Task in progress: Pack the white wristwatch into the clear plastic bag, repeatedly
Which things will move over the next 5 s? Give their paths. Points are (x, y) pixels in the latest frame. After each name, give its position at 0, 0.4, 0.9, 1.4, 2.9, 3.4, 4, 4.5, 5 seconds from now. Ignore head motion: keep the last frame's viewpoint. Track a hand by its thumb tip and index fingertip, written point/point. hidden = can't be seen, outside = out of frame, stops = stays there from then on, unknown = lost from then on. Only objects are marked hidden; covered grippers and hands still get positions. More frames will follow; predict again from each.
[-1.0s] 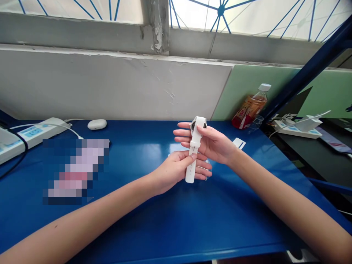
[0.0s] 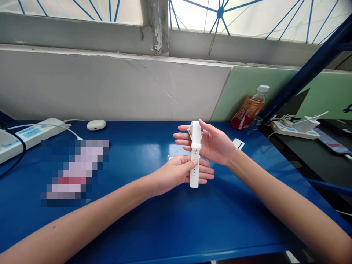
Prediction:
left hand: (205, 159)/(213, 167) (204, 158)/(212, 168) (206, 160)/(212, 168) (200, 152)/(208, 165) (207, 158)/(212, 162) (206, 157)/(213, 166) (201, 154)/(208, 160) (203, 155)/(209, 162) (205, 155)/(210, 163)
right hand: (196, 123)/(180, 129) (199, 121)/(179, 129) (199, 121)/(180, 132) (202, 121)/(188, 123) (196, 126)/(181, 130) (208, 114)/(181, 127) (213, 108)/(183, 125) stops

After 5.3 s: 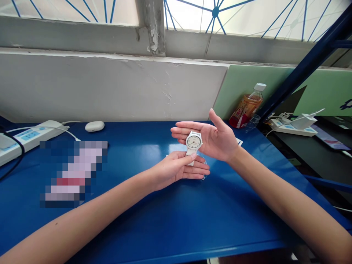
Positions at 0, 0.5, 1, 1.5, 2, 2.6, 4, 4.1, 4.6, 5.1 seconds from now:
white wristwatch: (194, 143) (194, 146) (193, 140) (183, 136) (192, 129) (192, 148) (195, 156) (195, 156) (199, 158) (195, 157)
clear plastic bag with white label: (188, 167) (188, 167) (188, 167) (188, 167) (188, 167) (188, 167) (183, 159) stops
left hand: (203, 154)/(207, 164) (204, 156)/(207, 167) (203, 152)/(204, 162) (193, 146)/(193, 152) (194, 144)/(194, 146) (180, 151)/(185, 144) (188, 168)/(187, 152) (188, 169)/(187, 152) (188, 168)/(188, 150) (189, 171)/(191, 152)
right hand: (208, 108)/(178, 126) (207, 109)/(177, 128) (206, 108)/(181, 122) (185, 129)/(182, 127) (193, 125)/(193, 120) (202, 141)/(195, 146) (200, 155)/(200, 155) (200, 154)/(200, 152) (206, 164)/(196, 158) (205, 163)/(195, 161)

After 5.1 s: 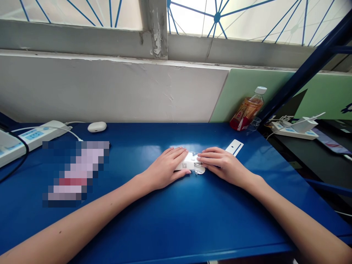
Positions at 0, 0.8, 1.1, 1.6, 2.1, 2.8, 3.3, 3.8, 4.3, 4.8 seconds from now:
right hand: (206, 164)/(196, 162) (205, 161)/(199, 158) (203, 165)/(195, 162) (198, 172)/(192, 163) (205, 164)/(198, 159) (199, 171)/(190, 159) (198, 172)/(189, 158) (197, 174)/(189, 161) (196, 173)/(188, 161) (197, 170)/(189, 160)

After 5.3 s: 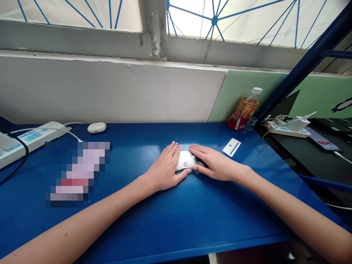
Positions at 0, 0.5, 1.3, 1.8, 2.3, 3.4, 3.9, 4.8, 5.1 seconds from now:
clear plastic bag with white label: (185, 161) (187, 161) (185, 162) (185, 161) (185, 161) (191, 169) stops
left hand: (191, 171)/(183, 147) (186, 172)/(182, 149) (183, 174)/(176, 151) (178, 168)/(181, 148) (182, 170)/(182, 150) (185, 185)/(187, 149) (185, 187)/(185, 152) (185, 187)/(184, 150) (185, 187)/(180, 148)
right hand: (194, 169)/(189, 151) (199, 179)/(193, 155) (197, 173)/(192, 149) (202, 164)/(194, 155) (202, 162)/(193, 159) (199, 153)/(197, 156) (199, 179)/(193, 150) (201, 184)/(193, 149) (200, 183)/(195, 148)

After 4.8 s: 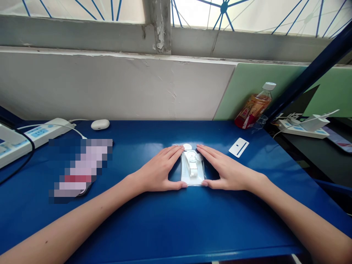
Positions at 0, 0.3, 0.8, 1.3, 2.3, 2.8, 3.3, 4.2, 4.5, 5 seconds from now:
left hand: (188, 188)/(187, 149) (187, 188)/(182, 147) (187, 187)/(183, 147) (187, 185)/(182, 147) (186, 186)/(183, 147) (187, 186)/(183, 147) (187, 186)/(186, 147) (178, 161)/(180, 150) (185, 176)/(184, 153) (185, 179)/(184, 152)
right hand: (204, 185)/(197, 149) (203, 185)/(198, 147) (204, 186)/(198, 147) (204, 185)/(197, 147) (205, 185)/(199, 147) (204, 186)/(198, 148) (204, 187)/(197, 148) (205, 169)/(198, 159) (205, 169)/(198, 152) (204, 173)/(195, 152)

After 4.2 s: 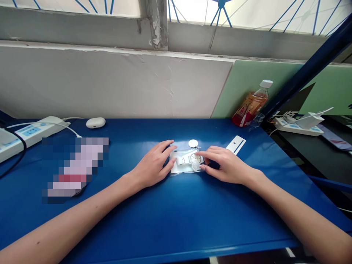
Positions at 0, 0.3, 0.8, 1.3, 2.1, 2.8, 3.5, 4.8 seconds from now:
left hand: (175, 159)/(178, 148) (182, 174)/(181, 151) (182, 177)/(182, 151) (183, 177)/(181, 151) (184, 177)/(175, 148) (183, 174)/(175, 148) (181, 172)/(177, 148) (173, 158)/(179, 144)
right hand: (202, 167)/(195, 157) (202, 167)/(195, 150) (201, 171)/(192, 150) (200, 172)/(194, 147) (203, 176)/(197, 147) (204, 174)/(199, 145) (204, 174)/(200, 148) (208, 155)/(201, 149)

